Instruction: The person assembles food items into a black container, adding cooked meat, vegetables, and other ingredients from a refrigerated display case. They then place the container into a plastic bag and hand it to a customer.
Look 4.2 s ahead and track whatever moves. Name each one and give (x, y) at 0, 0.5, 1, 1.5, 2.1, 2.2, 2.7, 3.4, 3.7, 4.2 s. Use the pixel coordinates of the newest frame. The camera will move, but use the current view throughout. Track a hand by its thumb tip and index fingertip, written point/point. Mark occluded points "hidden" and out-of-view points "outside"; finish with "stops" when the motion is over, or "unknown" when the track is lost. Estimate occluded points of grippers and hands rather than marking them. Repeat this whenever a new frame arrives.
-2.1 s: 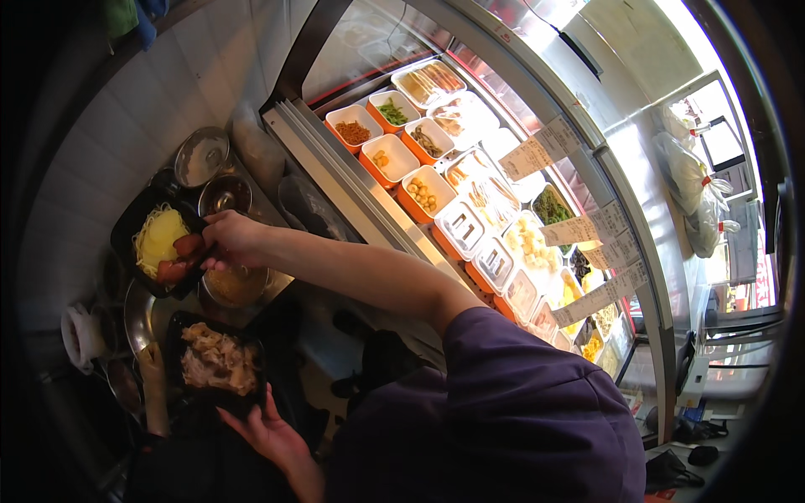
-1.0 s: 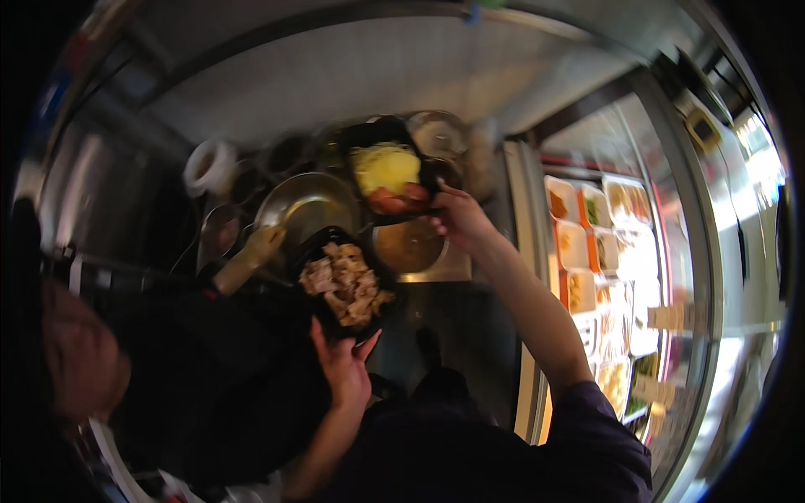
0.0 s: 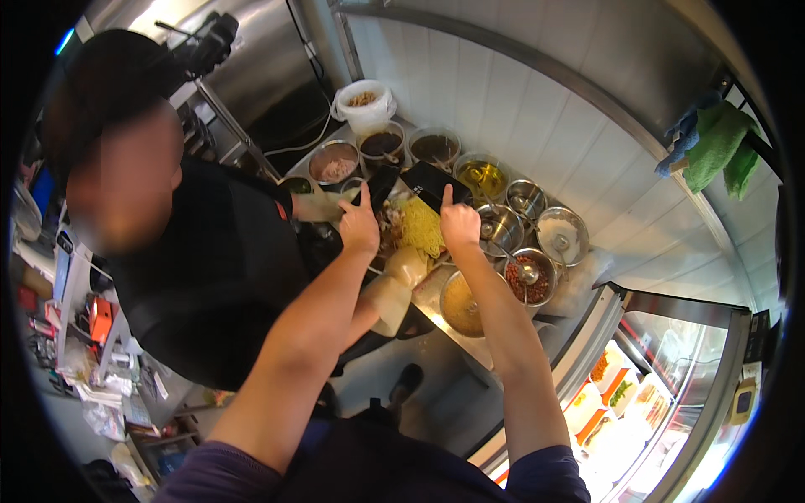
black plastic tray (noodle tray): (435, 186) (523, 243) outside (218, 317) (231, 294) stops
black plastic tray (meat tray): (379, 189) (459, 219) (241, 422) (151, 260) (154, 224) stops
black takeaway container of mixed salad: hidden hidden (246, 246) (246, 246) (259, 243) (266, 243) (223, 247) (184, 394) (190, 396) (182, 379)
clear plastic lid: hidden hidden (167, 356) (167, 356) (167, 356) (167, 356) (167, 356) (167, 356) (167, 356) (177, 378)
left hand: (360, 220)/(358, 180) (427, 299)/(412, 255) (164, 403)/(187, 397) (122, 298)/(131, 288) (184, 282)/(191, 279) (216, 254)/(221, 250) (211, 246)/(221, 250) (198, 416)/(199, 413) (202, 417)/(201, 415) (186, 394)/(190, 392)
right hand: (450, 214)/(452, 184) (543, 292)/(547, 277) outside (256, 331)/(258, 322) (287, 266)/(297, 266) (297, 264)/(303, 264) (270, 251)/(274, 248) (207, 377)/(208, 375) (190, 358)/(187, 358) (193, 365)/(195, 365)

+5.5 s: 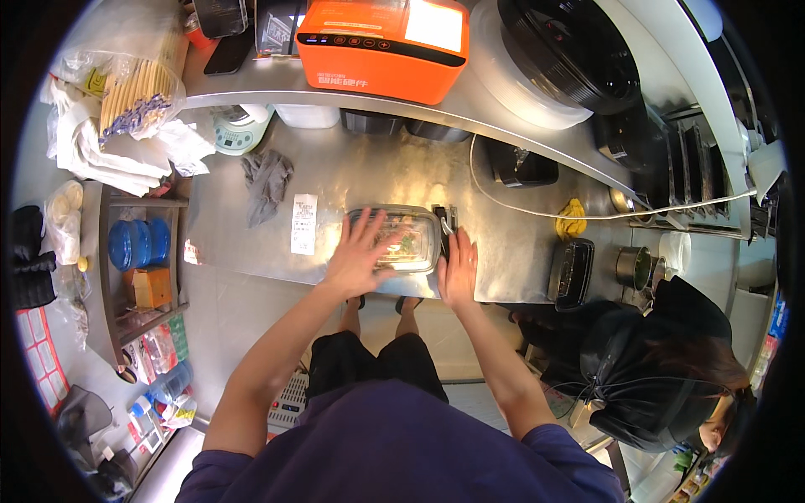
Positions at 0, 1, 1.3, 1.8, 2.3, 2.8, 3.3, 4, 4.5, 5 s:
black takeaway container of mixed salad: (395, 239) (400, 214) (399, 219) (399, 219) (399, 219) (399, 219) (399, 219) (401, 211) (439, 265) (414, 282)
clear plastic lid: (395, 239) (401, 212) (399, 217) (399, 217) (399, 217) (399, 217) (399, 217) (401, 210) (439, 264) (414, 280)
white plastic bag with yellow print: hidden hidden (113, 195) (183, 338) (197, 307) (227, 282) (216, 286) (313, 273) (404, 246) (397, 269)
white plastic bag with yellow print: hidden hidden (138, 173) (199, 319) (212, 289) (297, 201) (294, 183) stops
left hand: (382, 261)/(393, 224) (126, 176)/(126, 173) (113, 216)/(110, 226) (217, 389)/(211, 389) (198, 335)/(200, 329) (191, 327)/(195, 325) (188, 327)/(214, 309) (288, 287)/(283, 271) (385, 252)/(391, 246) (389, 272)/(378, 241)
right hand: (442, 259)/(454, 235) (408, 253)/(406, 190) (319, 285)/(314, 229) (155, 281)/(162, 285) (203, 334)/(210, 319) (275, 183)/(284, 179) (235, 263)/(254, 235) (433, 220)/(448, 227) (473, 274)/(490, 281) (449, 245)/(453, 237)

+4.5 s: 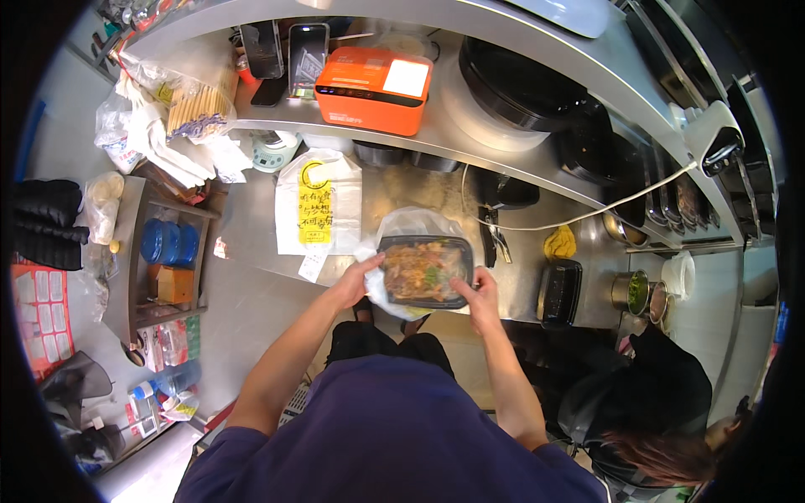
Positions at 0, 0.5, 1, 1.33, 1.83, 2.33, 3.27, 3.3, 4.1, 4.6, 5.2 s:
black takeaway container of mixed salad: (425, 272) (407, 290) (413, 243) (422, 231) (438, 232) stops
clear plastic lid: (425, 270) (407, 289) (413, 242) (421, 230) (438, 232) stops
white plastic bag with yellow print: (400, 258) (394, 280) (417, 246) (433, 235) (435, 229) (435, 229) (426, 225) (425, 225) (410, 209) (433, 223) (433, 223)
short paper receipt: (312, 265) (312, 265) (312, 265) (321, 270) (334, 278) (422, 292) (425, 238) (424, 239) hidden hidden hidden
black and metal stapler: (492, 235) (492, 235) (492, 235) (492, 235) (492, 235) (492, 235) (484, 249) (485, 257) (444, 240) (517, 256) (489, 266)
wrapped disposable chopsticks: hidden hidden hidden hidden hidden hidden hidden hidden hidden (184, 113) (157, 154)
left hand: (381, 258)/(388, 256) (382, 274)/(376, 249) (377, 234)/(367, 215) (370, 203)/(374, 203) (338, 290)/(334, 286) (429, 319)/(427, 308) (416, 243)/(414, 235) (415, 243)/(413, 236) (427, 247)/(427, 239) (193, 123)/(188, 122) (160, 156)/(168, 169)
right hand: (454, 280)/(469, 287) (442, 262)/(447, 256) (463, 247)/(465, 231) (505, 207)/(504, 199) (414, 299)/(418, 295) (437, 295)/(428, 289) (480, 270)/(486, 269) (482, 275)/(484, 277) (455, 221)/(455, 210) (527, 270)/(533, 238) (483, 274)/(496, 262)

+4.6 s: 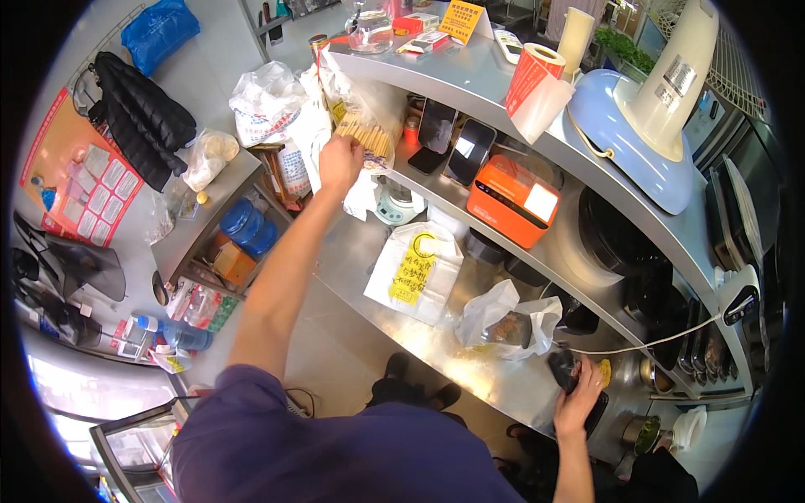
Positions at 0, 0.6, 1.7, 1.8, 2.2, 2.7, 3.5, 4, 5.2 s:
black takeaway container of mixed salad: (508, 329) (508, 329) (509, 325) (507, 326) (497, 332) (474, 322) hidden hidden hidden
clear plastic lid: (508, 329) (508, 329) (509, 325) (507, 326) (497, 332) (474, 322) hidden hidden hidden
white plastic bag with yellow print: (506, 323) (506, 323) (493, 324) (486, 328) (481, 332) (471, 333) (471, 340) (468, 353) hidden
short paper receipt: hidden hidden (504, 346) (497, 346) (490, 359) (456, 351) (471, 358) (466, 374) hidden
black and metal stapler: (565, 371) (539, 373) (535, 366) (535, 366) (535, 366) (535, 366) (535, 366) (535, 366) hidden
wrapped disposable chopsticks: (355, 136) (334, 158) (485, 313) (478, 320) (479, 332) hidden hidden hidden hidden
left hand: (359, 149)/(354, 145) (336, 162)/(336, 176) (489, 298)/(487, 304) (462, 293)/(462, 299) (469, 315)/(495, 311) (461, 308)/(482, 294) (463, 312)/(467, 315) (475, 341)/(486, 346) unknown
right hand: (570, 383)/(585, 358) (533, 377)/(548, 370) (526, 339)/(535, 338) (535, 336)/(534, 330) (507, 336)/(504, 335) (470, 347)/(471, 349) (498, 374)/(497, 378) (482, 383)/(482, 371) unknown

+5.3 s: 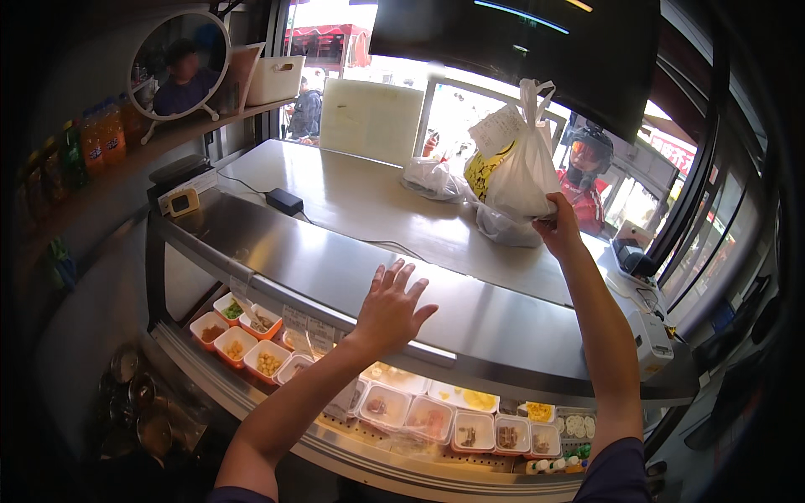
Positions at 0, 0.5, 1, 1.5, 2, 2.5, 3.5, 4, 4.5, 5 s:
white plastic bag with yellow print: (516, 170) (482, 144) (479, 148) (507, 140) (505, 144) hidden hidden hidden hidden hidden
long paper order ticket: hidden hidden hidden (301, 328) (301, 328) (301, 328) (284, 347) stops
left hand: (432, 308)/(423, 282) (437, 327)/(424, 306) (430, 330)/(421, 303) (457, 318)/(437, 302) (461, 310)/(442, 293) (446, 309)/(434, 291) (278, 383)/(289, 385) (286, 353)/(302, 359) (288, 352)/(302, 358) (278, 367)/(294, 366)
right hand: (540, 209)/(540, 203) (498, 163)/(496, 166) (490, 166)/(488, 170) (521, 176)/(518, 179) (539, 188)/(536, 191) (480, 103)/(475, 99) (307, 346)/(308, 338) (309, 345)/(307, 335) (311, 345)/(308, 335) (332, 402)/(331, 396)

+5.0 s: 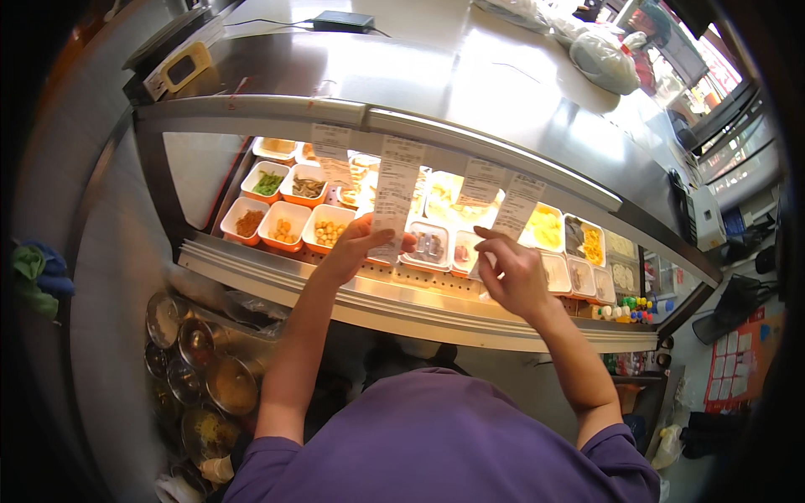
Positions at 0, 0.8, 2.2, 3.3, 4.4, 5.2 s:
long paper order ticket: (394, 197) (394, 171) (254, 151) stops
long paper order ticket: (479, 185) (479, 185) (479, 185) (462, 223) (395, 206) (392, 204)
left hand: (392, 229)/(403, 222) (401, 177)/(382, 162) (233, 190)/(241, 185) (445, 258)/(447, 245) (392, 254)/(402, 246) (384, 252)/(393, 243)
right hand: (484, 257)/(484, 250) (467, 287)/(468, 280) (472, 267)/(474, 261) (498, 196)/(504, 192) (428, 183)/(430, 173) (449, 211)/(452, 207)

